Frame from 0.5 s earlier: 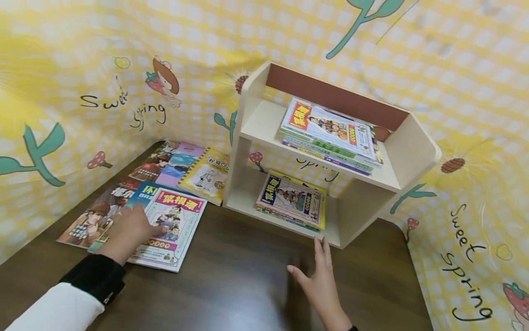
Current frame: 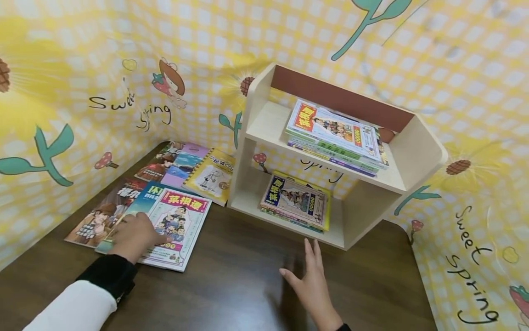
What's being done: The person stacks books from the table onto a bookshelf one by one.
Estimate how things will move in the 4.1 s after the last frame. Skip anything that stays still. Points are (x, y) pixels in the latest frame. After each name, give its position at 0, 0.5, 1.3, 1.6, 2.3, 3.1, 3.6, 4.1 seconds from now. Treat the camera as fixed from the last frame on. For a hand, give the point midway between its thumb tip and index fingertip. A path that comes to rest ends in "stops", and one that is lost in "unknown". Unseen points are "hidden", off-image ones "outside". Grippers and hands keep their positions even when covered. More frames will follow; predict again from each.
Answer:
white comic book with pink title banner: (174, 227) (183, 220) (238, 220) (270, 231) (283, 222) (293, 252) stops
left hand: (145, 230) (164, 215) (216, 214) (245, 223) (259, 219) (254, 219) (260, 228) (258, 230)
right hand: (283, 251) (293, 249) (293, 241) (294, 231) (298, 235) (314, 247) stops

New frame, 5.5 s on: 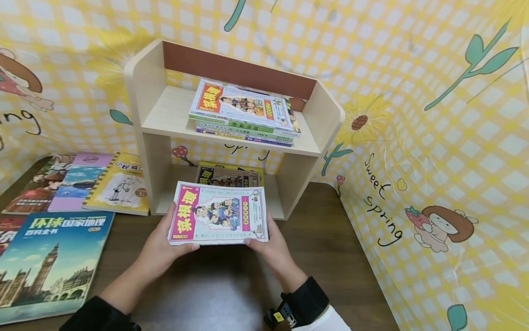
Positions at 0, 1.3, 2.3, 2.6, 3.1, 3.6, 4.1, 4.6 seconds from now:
white comic book with pink title banner: (219, 214) (221, 219) (222, 200) (224, 195) (227, 189) (227, 185) stops
left hand: (181, 217) (190, 220) (194, 206) (195, 203) (198, 196) (198, 193) (200, 191) unknown
right hand: (247, 220) (242, 226) (243, 213) (245, 209) (246, 203) unknown

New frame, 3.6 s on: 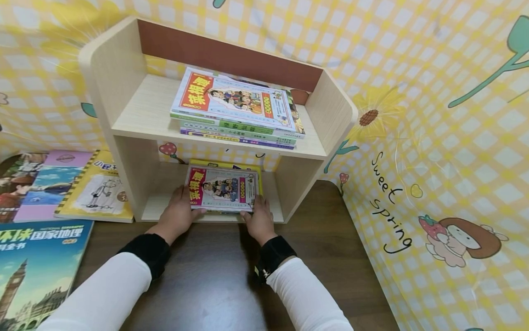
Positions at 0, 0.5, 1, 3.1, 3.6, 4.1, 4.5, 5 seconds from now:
blue geography encyclopedia with Big Ben cover: (28, 278) (28, 278) (28, 278) hidden hidden (16, 284) (82, 286) (194, 253)

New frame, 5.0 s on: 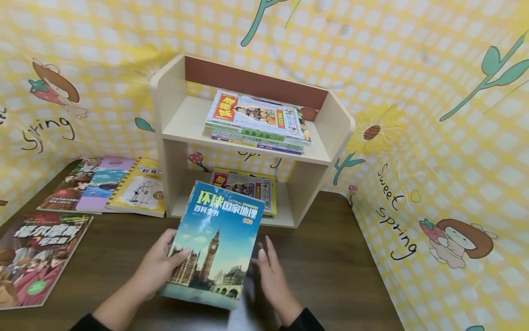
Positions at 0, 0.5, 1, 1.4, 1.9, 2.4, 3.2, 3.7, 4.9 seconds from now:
blue geography encyclopedia with Big Ben cover: (214, 244) (230, 224) (231, 228) (235, 233) (236, 255) (240, 252) (244, 236) (241, 214) (250, 136)
left hand: (182, 241) (198, 226) (202, 231) (194, 222) (190, 209) (197, 230) (198, 228) (190, 217) (201, 135)
right hand: (256, 240) (253, 242) (257, 236) (263, 233) (267, 239) (271, 232) (288, 209) (290, 212) (290, 151)

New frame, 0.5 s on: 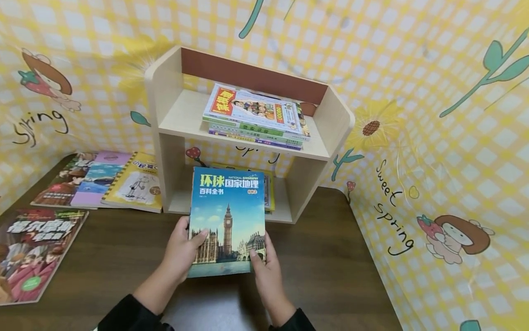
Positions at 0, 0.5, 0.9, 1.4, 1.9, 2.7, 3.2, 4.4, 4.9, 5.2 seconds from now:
blue geography encyclopedia with Big Ben cover: (227, 221) (229, 224) (232, 229) (234, 251) (238, 248) (242, 232) (239, 210) (248, 132) (251, 117) (252, 112)
left hand: (196, 223) (199, 227) (191, 218) (188, 206) (195, 226) (195, 224) (187, 213) (198, 130) (212, 114) (215, 108)
right hand: (251, 238) (255, 232) (261, 230) (265, 236) (269, 228) (286, 206) (288, 208) (289, 147) (290, 131) (289, 125)

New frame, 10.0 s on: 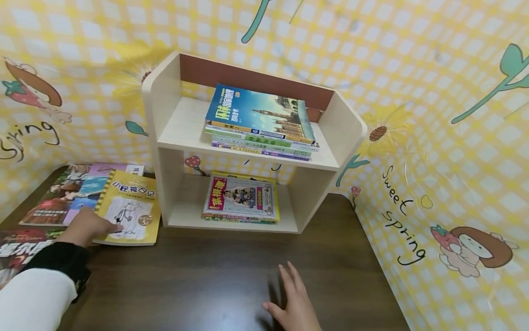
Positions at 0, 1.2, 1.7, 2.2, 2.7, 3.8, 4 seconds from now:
yellow Wimpy Kid diary book: (128, 209) (134, 251) (209, 241) (222, 233) (231, 243) (233, 267) (234, 259)
left hand: (99, 220) (102, 279) (177, 263) (193, 255) (179, 244) (187, 251) (187, 249)
right hand: (262, 282) (241, 262) (224, 249) (239, 243) (251, 243) (258, 245) (262, 234)

